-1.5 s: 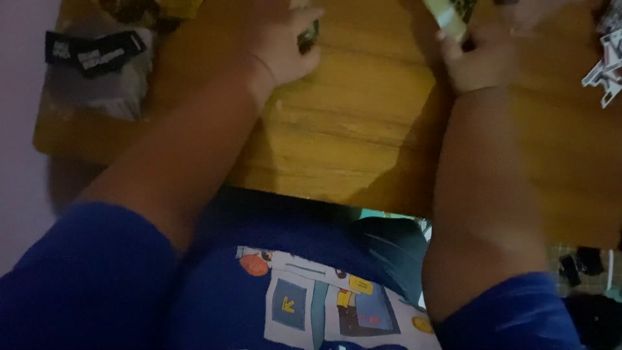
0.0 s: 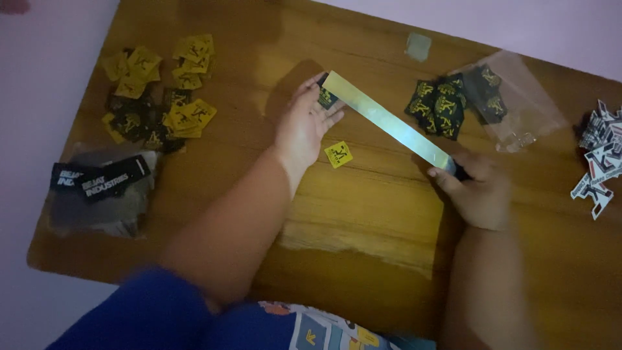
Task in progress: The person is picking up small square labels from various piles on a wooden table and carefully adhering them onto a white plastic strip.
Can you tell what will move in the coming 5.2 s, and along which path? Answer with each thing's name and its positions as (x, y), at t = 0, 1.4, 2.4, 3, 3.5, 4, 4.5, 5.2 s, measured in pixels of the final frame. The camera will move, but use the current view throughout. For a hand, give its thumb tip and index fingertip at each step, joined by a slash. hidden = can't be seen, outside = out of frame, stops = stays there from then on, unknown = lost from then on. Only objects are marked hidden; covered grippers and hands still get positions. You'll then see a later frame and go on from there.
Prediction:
black square label with yellow logo: (327, 93) (329, 102) (318, 98) (320, 97) (326, 99) (326, 103) (327, 106) (331, 108)
left hand: (314, 87)/(327, 74) (318, 90)/(327, 84) (322, 92)/(315, 85) (316, 81)/(309, 88) (314, 94)/(312, 95) (307, 94)/(309, 96) (315, 95)/(321, 91) (319, 96)/(326, 91)

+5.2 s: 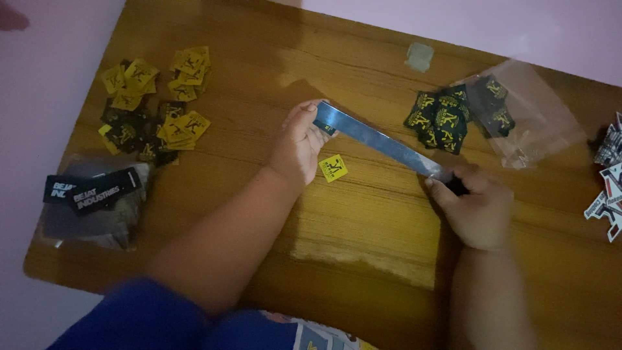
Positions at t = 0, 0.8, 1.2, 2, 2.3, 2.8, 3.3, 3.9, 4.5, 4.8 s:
black square label with yellow logo: (326, 121) (318, 104) (320, 113) (325, 116) (327, 118) (326, 110) (326, 110) (327, 115) (320, 109) (321, 111)
left hand: (313, 109)/(321, 103) (311, 101)/(301, 102) (308, 100)/(307, 104) (315, 104)/(311, 103) (318, 106)/(315, 95) (314, 106)/(310, 101) (316, 106)/(314, 103) (316, 107)/(316, 101) (312, 101)/(304, 100) (312, 102)/(306, 102)
right hand: (429, 182)/(439, 178) (435, 182)/(444, 172) (428, 183)/(439, 173) (430, 183)/(441, 176) (432, 181)/(442, 168) (432, 178)/(441, 158) (432, 180)/(443, 163) (431, 180)/(439, 158) (432, 180)/(445, 169) (428, 182)/(440, 175)

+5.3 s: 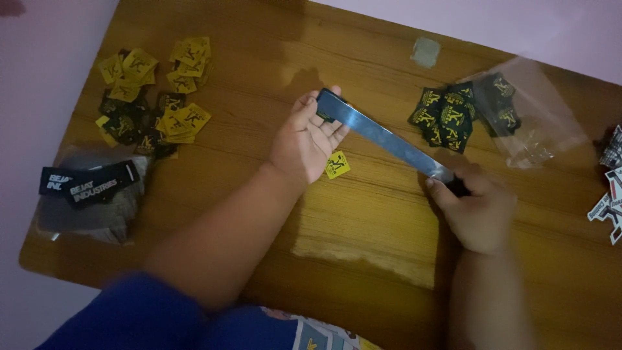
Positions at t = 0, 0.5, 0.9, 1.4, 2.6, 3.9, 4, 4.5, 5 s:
metal ruler: (391, 141) (391, 143) (391, 143) (399, 139) (389, 144) (404, 138) (400, 144) (413, 159) (413, 159)
black square label with yellow logo: (326, 109) (328, 112) (328, 113) (331, 113) (320, 103) (317, 104) (331, 111) (392, 202) (392, 207)
left hand: (316, 101)/(309, 101) (315, 102)/(317, 97) (316, 102)/(318, 98) (321, 105)/(317, 96) (302, 94)/(320, 97) (312, 102)/(307, 101) (320, 106)/(322, 101) (389, 194)/(395, 187) (389, 197)/(390, 198)
right hand: (432, 181)/(444, 173) (430, 179)/(441, 164) (431, 178)/(441, 162) (436, 177)/(446, 154) (431, 181)/(439, 156) (438, 181)/(448, 158) (436, 184)/(444, 169) (390, 214)/(398, 193) (395, 202)/(396, 192)

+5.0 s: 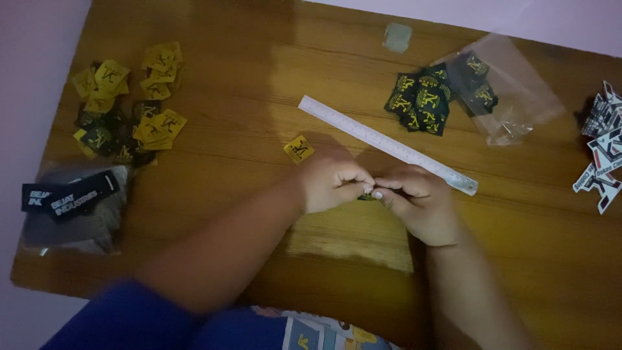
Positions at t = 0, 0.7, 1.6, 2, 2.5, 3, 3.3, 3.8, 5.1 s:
black square label with yellow logo: (369, 193) (375, 182) (373, 188) (374, 194) (370, 187) (375, 194) (369, 195) (377, 186) (471, 93)
left hand: (365, 184)/(368, 185) (367, 171)/(367, 174) (365, 175)/(367, 180) (369, 183)/(369, 178) (366, 176)/(367, 177) (370, 188)/(372, 176) (368, 179)/(366, 185) (366, 179)/(367, 179) (305, 106)/(309, 112)
right hand: (372, 189)/(372, 178) (378, 188)/(385, 183) (381, 191)/(383, 183) (381, 189)/(386, 184) (379, 191)/(386, 185) (372, 192)/(376, 184) (375, 191)/(375, 188) (384, 187)/(391, 181) (493, 98)/(477, 107)

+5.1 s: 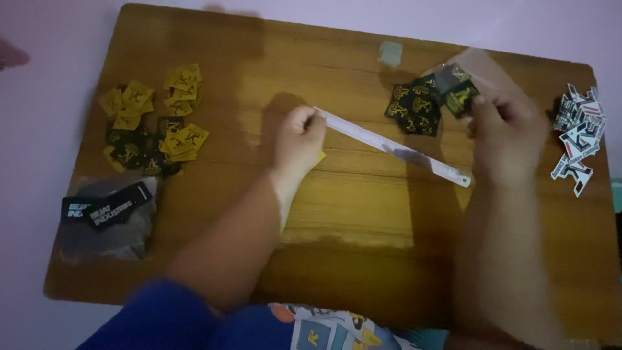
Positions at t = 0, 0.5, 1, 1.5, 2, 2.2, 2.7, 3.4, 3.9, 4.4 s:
metal ruler: (391, 147) (391, 147) (391, 147) (391, 147) (391, 147) (391, 147) (386, 165) (392, 131) (396, 138) (398, 138)
two-sided yellow and black square label: (320, 157) (340, 164) (359, 171) (378, 177) (373, 158) (348, 127) (331, 116) (316, 106) (324, 117) (328, 113)
left hand: (320, 115)/(324, 120) (312, 108)/(314, 114) (360, 159)/(363, 148) (369, 172)/(374, 166) (363, 158)/(369, 152) (338, 127)/(347, 122) (318, 113)/(322, 111) (304, 107)/(306, 107) (309, 110)/(310, 112) (323, 106)/(317, 104)
right hand: (481, 101)/(469, 109) (308, 184)/(314, 174) (354, 166)/(353, 160) (377, 177)/(385, 148) (389, 160)/(390, 145) (392, 158)/(391, 138) (397, 176)/(403, 164) (409, 150)/(415, 137) (399, 145)/(405, 124) (410, 146)/(411, 130)

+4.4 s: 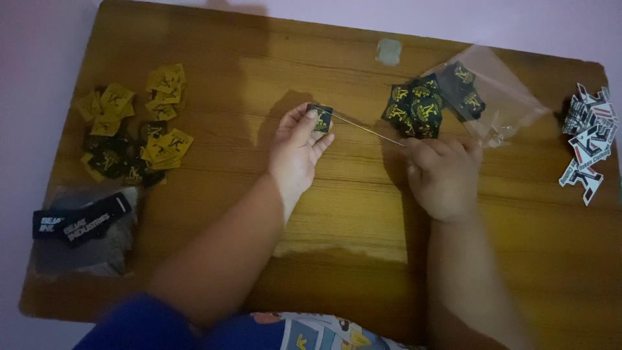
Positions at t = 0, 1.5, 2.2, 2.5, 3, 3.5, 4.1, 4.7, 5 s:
left hand: (315, 111)/(309, 109) (307, 114)/(314, 104) (306, 115)/(313, 104) (307, 115)/(312, 103) (321, 121)/(314, 104) (323, 120)/(317, 103) (306, 114)/(306, 115) stops
right hand: (409, 153)/(410, 136) (391, 157)/(399, 136) (390, 156)/(400, 138) (391, 157)/(400, 138) (391, 155)/(402, 137) stops

